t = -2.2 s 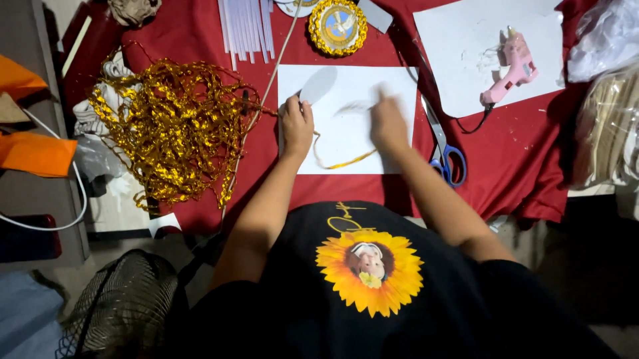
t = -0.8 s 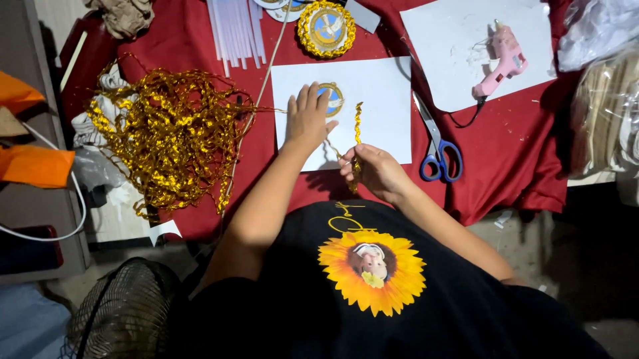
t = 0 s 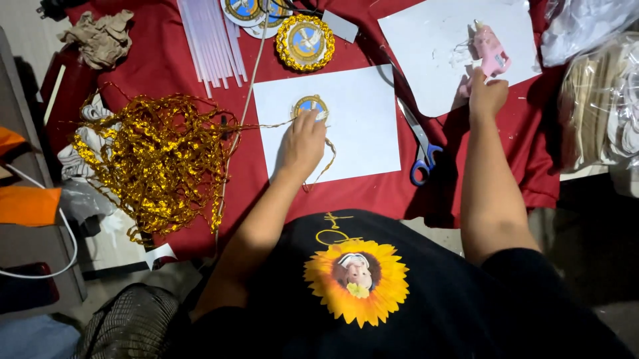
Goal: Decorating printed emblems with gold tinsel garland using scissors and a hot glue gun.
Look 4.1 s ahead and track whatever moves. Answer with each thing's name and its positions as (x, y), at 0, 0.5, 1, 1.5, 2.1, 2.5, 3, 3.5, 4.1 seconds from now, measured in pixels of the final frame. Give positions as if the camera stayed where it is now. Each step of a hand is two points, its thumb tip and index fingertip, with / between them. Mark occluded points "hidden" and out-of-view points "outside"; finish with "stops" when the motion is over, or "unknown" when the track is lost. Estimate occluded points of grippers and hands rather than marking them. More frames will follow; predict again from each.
pink hot glue gun: (488, 55) (497, 38) (526, 42) (460, 52) (338, 75) (329, 72) (327, 72) (330, 71) (339, 73)
left hand: (321, 129)/(317, 127) (315, 140)/(310, 140) (316, 142)/(311, 139) stops
right hand: (480, 69)/(489, 78) (484, 65)/(499, 56) (520, 53)/(510, 64) (462, 70)/(456, 70) (352, 86)/(358, 89) (342, 83)/(348, 86) (341, 81)/(348, 85) (343, 81)/(351, 87) (352, 82)/(360, 91)

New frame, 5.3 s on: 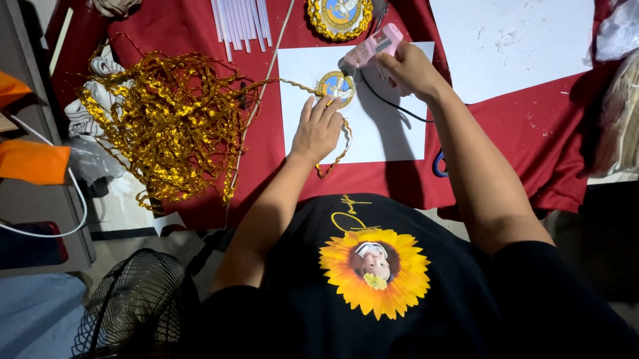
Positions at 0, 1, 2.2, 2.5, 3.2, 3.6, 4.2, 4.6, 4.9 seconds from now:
pink hot glue gun: (375, 47) (377, 49) (384, 75) (380, 72) (384, 86) (380, 85) (378, 77) (366, 73) (371, 79)
translucent glue stick: hidden hidden hidden hidden hidden outside outside (485, 91) (447, 152)
left hand: (341, 122)/(337, 118) (341, 122)/(337, 117) (374, 121)/(367, 107) (381, 119)/(376, 102) (387, 121)/(368, 115) (378, 123)/(366, 109) (384, 112)/(369, 103) (383, 113)/(367, 110) (390, 119)/(374, 114)
right hand: (378, 56)/(381, 70) (379, 60)/(386, 70) (383, 98)/(387, 87) (380, 104)/(388, 84) outside outside outside (459, 52)/(452, 39) (440, 135)/(430, 128)

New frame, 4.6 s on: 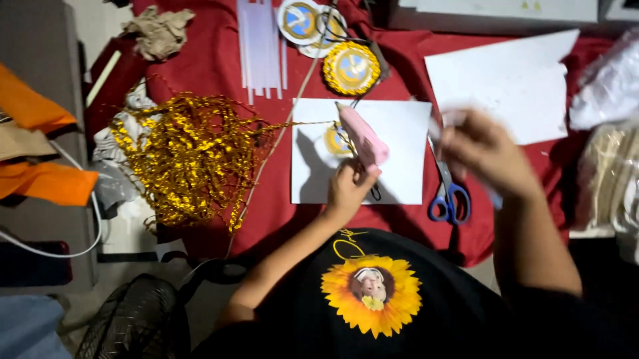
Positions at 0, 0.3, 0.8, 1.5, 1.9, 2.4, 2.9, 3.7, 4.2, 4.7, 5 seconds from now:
pink hot glue gun: (363, 138) (368, 143) (378, 152) (367, 143) (375, 149) (422, 191) stops
translucent glue stick: (465, 165) (435, 213) (448, 220) (449, 215) (487, 174) (475, 107) (438, 102) (435, 101) (463, 92) (529, 92) (512, 78)
left hand: (378, 173)/(364, 169) (384, 179)/(370, 173) (384, 187)/(369, 179) (383, 182)/(369, 177) (386, 186)/(367, 183) (392, 214)/(385, 202) (393, 219)/(386, 206) stops
right hand: (442, 131)/(436, 120) (429, 198)/(420, 191) (433, 192)/(423, 190) (440, 179)/(433, 175) (466, 165)/(453, 167) (479, 93)/(474, 111) (428, 107)/(427, 118) (426, 108)/(427, 120) (487, 63)/(469, 91) (487, 83)/(481, 75) (533, 73)/(516, 81)

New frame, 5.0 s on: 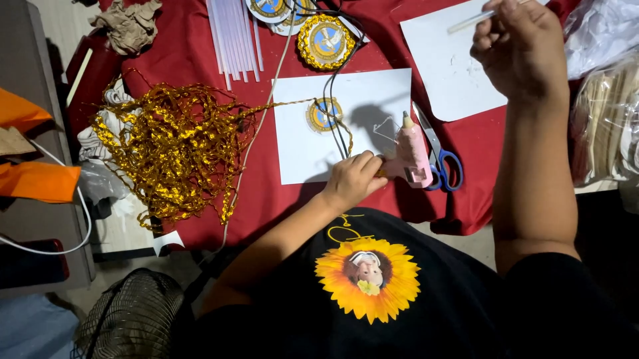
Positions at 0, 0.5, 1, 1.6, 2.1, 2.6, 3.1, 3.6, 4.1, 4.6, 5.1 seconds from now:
pink hot glue gun: (412, 154) (410, 153) (411, 155) (410, 155) (406, 154) (378, 113) (374, 111) (375, 111) (382, 117) (375, 115) (405, 115)
translucent glue stick: (491, 14) (547, 16) (478, 53) (565, 82) (619, 65) (498, 151) (482, 158) (466, 182) (469, 188) (448, 185) (473, 166)
left hand: (384, 183)/(375, 169) (384, 182)/(375, 167) (383, 184)/(374, 169) (385, 183)/(376, 168) (384, 182)/(375, 169) (390, 156)/(371, 152) (388, 154)/(373, 151) (388, 154)/(370, 153) (389, 156)/(370, 150) (388, 157)/(374, 153) (390, 171)/(375, 151)
right hand: (512, 5)/(497, 17) (532, 18)/(524, 22) (449, 56)/(445, 51) (546, 61)/(542, 56) (635, 86)/(608, 92) (475, 148)/(463, 143) (448, 150)/(442, 136) (428, 153)/(430, 142) (419, 153)/(422, 140) (395, 162)/(421, 124) (392, 143)/(387, 126)

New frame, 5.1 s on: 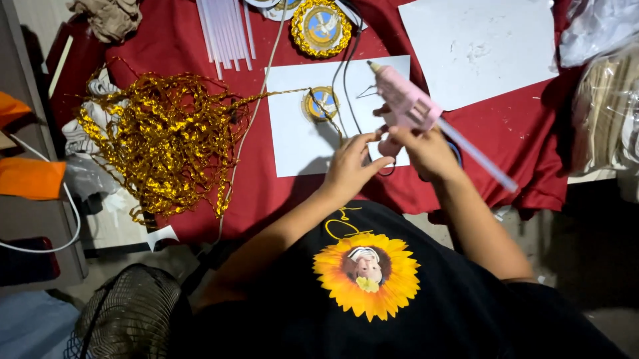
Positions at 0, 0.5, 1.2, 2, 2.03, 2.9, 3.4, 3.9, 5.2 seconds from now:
gold tinsel garland strand: (329, 117) (329, 117) (278, 135) (276, 144) stops
pink hot glue gun: (405, 100) (417, 97) (381, 83) (394, 63) (390, 63) (354, 62) (354, 62) (357, 62) (361, 62)
translucent glue stick: (476, 155) (506, 121) (460, 71) (478, 37) (472, 34) (393, 29) (390, 31) (393, 32) (398, 31)
left hand: (389, 159)/(374, 138) (312, 147)/(300, 142) (216, 121)/(219, 110) (275, 119)/(273, 126) (285, 121)/(280, 126) (331, 132)/(332, 120) stops
right hand: (392, 131)/(387, 112) (409, 126)/(401, 107) (379, 98)/(376, 101) (397, 76)/(395, 74) (394, 75)/(392, 74) (356, 74)/(360, 76) (355, 73)/(361, 75) (358, 74)/(361, 77) (361, 73)/(364, 79)

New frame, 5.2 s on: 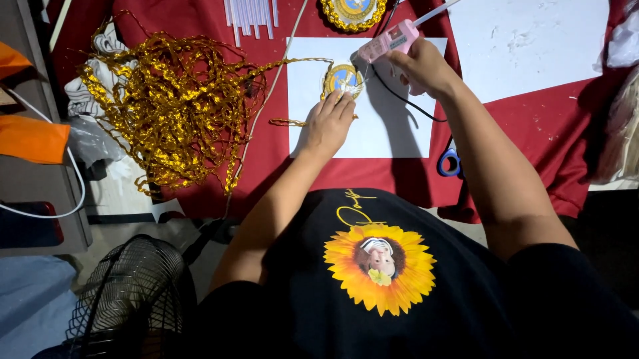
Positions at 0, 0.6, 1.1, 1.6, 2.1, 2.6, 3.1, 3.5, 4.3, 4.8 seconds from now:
round blue and gold printed emblem: (342, 81) (342, 81) (341, 81) (342, 81) (341, 82) (341, 81) (342, 82) (342, 83) (343, 86) (342, 95)
pink hot glue gun: (390, 42) (382, 40) (379, 40) (381, 41) (384, 43) (387, 44) (390, 47) (393, 48) (459, 32) (520, 51)
translucent glue stick: (436, 11) (426, 11) (422, 10) (425, 11) (430, 12) (435, 13) (440, 15) (442, 16) (547, 55) (547, 108)
left hand: (349, 115)/(351, 103) (349, 114)/(350, 102) (348, 115)/(350, 102) (349, 115)/(350, 102) (348, 114)/(350, 102) (347, 115)/(350, 102) (346, 115)/(349, 103) (346, 114)/(349, 103) (345, 119)/(348, 106) (335, 112)/(324, 107)
right hand: (390, 55)/(391, 61) (383, 54)/(386, 59) (380, 54)/(383, 53) (380, 54)/(385, 62) (385, 56)/(389, 65) (386, 57)/(389, 65) (390, 59)/(391, 64) (392, 60)/(392, 66) (451, 50)/(453, 44) (490, 72)/(521, 63)

